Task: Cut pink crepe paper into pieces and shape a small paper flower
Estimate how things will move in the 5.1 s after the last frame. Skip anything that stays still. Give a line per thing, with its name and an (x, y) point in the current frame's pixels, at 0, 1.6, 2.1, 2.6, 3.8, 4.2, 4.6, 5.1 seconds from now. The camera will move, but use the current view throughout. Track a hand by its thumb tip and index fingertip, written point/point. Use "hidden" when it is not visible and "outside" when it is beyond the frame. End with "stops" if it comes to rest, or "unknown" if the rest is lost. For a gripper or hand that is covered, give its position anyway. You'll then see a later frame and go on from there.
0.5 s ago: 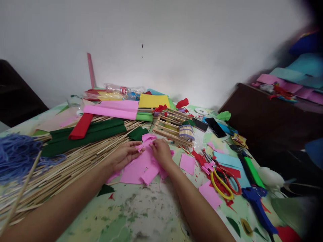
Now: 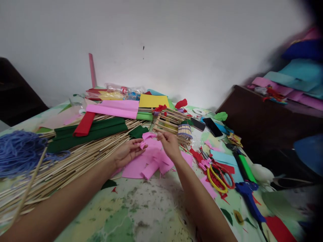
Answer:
pink crepe paper sheet: hidden (152, 152) (152, 152) (152, 152) (152, 152) (152, 152) (154, 149) (188, 153)
folded pink crepe paper piece: (150, 169) (157, 167) (159, 182) (163, 177) (163, 193) (161, 205) (160, 192) (150, 163)
pink crepe paper piece: (134, 168) (134, 168) (134, 168) (134, 168) (134, 168) (134, 168) (134, 168) (131, 156)
left hand: (141, 146)/(144, 140) (154, 176)/(152, 172) (153, 191)/(155, 191) (154, 189)/(162, 183) (161, 215)/(156, 219) (154, 204)/(168, 204) (149, 194)/(163, 194) (141, 169)/(151, 162)
right hand: (158, 134)/(157, 140) (164, 177)/(165, 161) (169, 180)/(166, 167) (163, 183)/(169, 188) (157, 171)/(158, 174) (151, 167)/(151, 160) (156, 161)/(153, 160) (200, 145)/(198, 149)

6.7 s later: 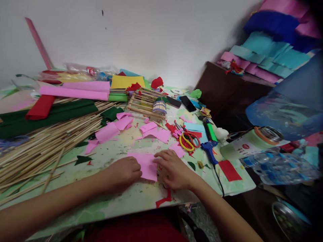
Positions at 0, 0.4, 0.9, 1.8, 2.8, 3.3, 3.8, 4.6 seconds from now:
pink crepe paper sheet: (144, 165) (145, 164) (142, 161) (142, 160) (138, 157) (141, 161) (145, 160) (151, 150)
left hand: (140, 174)/(137, 179) (137, 173)/(138, 172) (135, 158)/(133, 161) (136, 156)/(136, 153) (133, 192)/(143, 165) (121, 187)/(133, 166) (142, 167)/(142, 170) (151, 157)/(149, 160)
right hand: (162, 176)/(152, 163) (153, 174)/(153, 174) (150, 158)/(155, 165) (153, 156)/(156, 162) (133, 196)/(137, 160) (150, 198)/(150, 164) (153, 172)/(151, 169) (160, 138)/(162, 143)

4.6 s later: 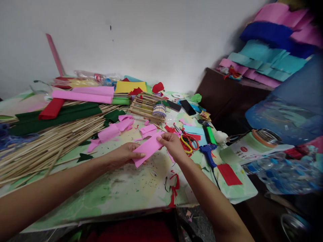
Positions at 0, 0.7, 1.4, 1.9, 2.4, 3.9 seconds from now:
pink crepe paper sheet: (148, 149) (143, 157) stops
left hand: (147, 156)/(146, 160) (138, 182)/(146, 168) (136, 176)/(143, 164) (135, 176)/(142, 164) (133, 173)/(141, 163) (135, 176)/(142, 165)
right hand: (157, 138)/(159, 143) (148, 174)/(144, 169) (148, 153)/(151, 158) (147, 149)/(149, 151) stops

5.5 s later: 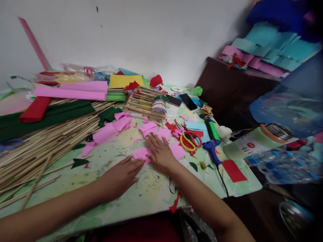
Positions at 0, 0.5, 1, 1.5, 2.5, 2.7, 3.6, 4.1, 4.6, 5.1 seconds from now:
pink crepe paper sheet: (142, 155) (145, 156) (143, 149) stops
left hand: (137, 178)/(146, 167) (139, 168)/(143, 167) (133, 157)/(139, 153) (135, 153)/(140, 151) (137, 159)/(139, 158) (136, 160)/(140, 157) (135, 163)/(138, 159) (136, 167)/(143, 159) stops
right hand: (145, 156)/(146, 139) (145, 169)/(143, 153) (146, 158)/(145, 158) (146, 156)/(144, 155) (145, 158)/(147, 159) (145, 157)/(145, 156) (146, 151)/(148, 154) (145, 151)/(148, 154) (145, 148)/(150, 150) (145, 146)/(150, 149)

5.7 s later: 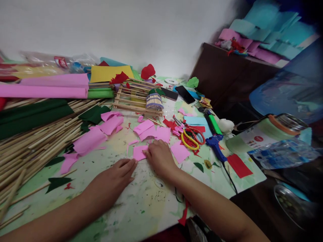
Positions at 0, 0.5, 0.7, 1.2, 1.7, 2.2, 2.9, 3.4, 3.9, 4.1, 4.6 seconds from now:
left hand: (134, 178)/(139, 167) (132, 176)/(136, 165) (132, 175)/(136, 166) (131, 176)/(137, 167) (129, 165)/(135, 160) (133, 167)/(136, 167) (130, 167)/(134, 168) (132, 172)/(137, 168) (132, 172)/(136, 168) (129, 168)/(135, 167) (138, 165)/(134, 161)
right hand: (144, 151)/(149, 151) (145, 149)/(149, 148) (142, 152)/(149, 147) (143, 154)/(144, 142) (143, 154)/(140, 143) (142, 159)/(144, 155) (141, 157)/(146, 157) (142, 156)/(145, 157) (143, 153)/(145, 154) (145, 152)/(146, 150) (145, 152)/(146, 149)

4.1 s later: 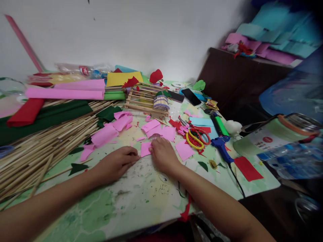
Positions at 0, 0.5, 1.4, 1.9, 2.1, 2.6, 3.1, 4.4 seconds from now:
pink crepe paper sheet: (146, 149) (146, 150) (148, 148) (151, 151) (153, 149) (151, 156) (152, 162) (149, 160)
left hand: (136, 160)/(141, 161) (144, 158)/(141, 156) (148, 155)/(145, 148) (149, 158)/(148, 147) (149, 158)/(147, 156) (144, 158)/(146, 159) (144, 163)/(143, 166) (145, 166)/(143, 168)
right hand: (151, 148)/(152, 147) (151, 148)/(152, 146) (153, 147)/(154, 148) (151, 154)/(151, 142) (149, 155)/(151, 143) (156, 152)/(152, 155) (160, 170)/(148, 163) (155, 164)/(152, 165)

